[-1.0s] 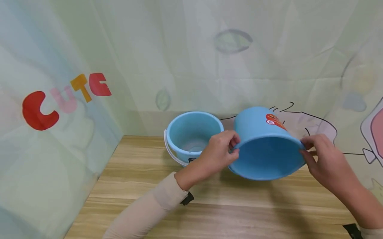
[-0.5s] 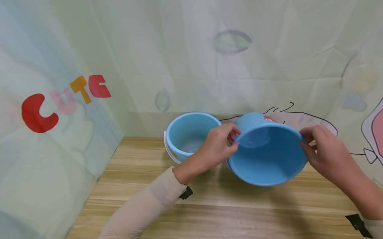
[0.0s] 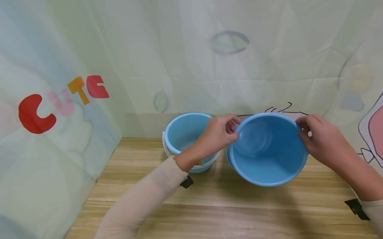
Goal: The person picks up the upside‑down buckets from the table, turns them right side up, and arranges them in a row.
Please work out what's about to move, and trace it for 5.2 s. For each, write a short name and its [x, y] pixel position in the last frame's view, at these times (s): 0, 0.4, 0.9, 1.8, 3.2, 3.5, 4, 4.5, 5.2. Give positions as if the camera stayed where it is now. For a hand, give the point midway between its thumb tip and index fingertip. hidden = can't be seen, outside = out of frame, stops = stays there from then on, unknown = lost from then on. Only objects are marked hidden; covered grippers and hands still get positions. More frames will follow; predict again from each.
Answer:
blue plastic bucket with blue handle: [267, 149] [265, 148] [268, 148] [267, 160] [266, 164] stops
left hand: [232, 129] [231, 124] [233, 124] [233, 132] [231, 139] [234, 135] [231, 143] [232, 150] [233, 150]
right hand: [289, 129] [283, 125] [283, 124] [278, 134] [276, 140] [280, 139] [288, 149] [286, 156] [284, 155]

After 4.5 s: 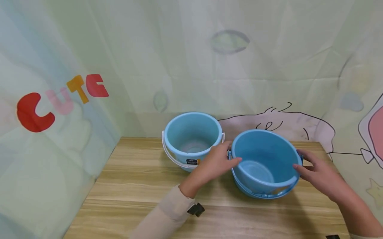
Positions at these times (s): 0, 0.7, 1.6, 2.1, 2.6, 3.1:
blue plastic bucket with blue handle: [265, 164] [266, 162] [265, 156] [265, 153] [264, 148] [264, 146]
left hand: [231, 150] [232, 150] [233, 144] [233, 140] [233, 136] [233, 133]
right hand: [285, 156] [283, 155] [282, 149] [281, 145] [280, 140] [279, 136]

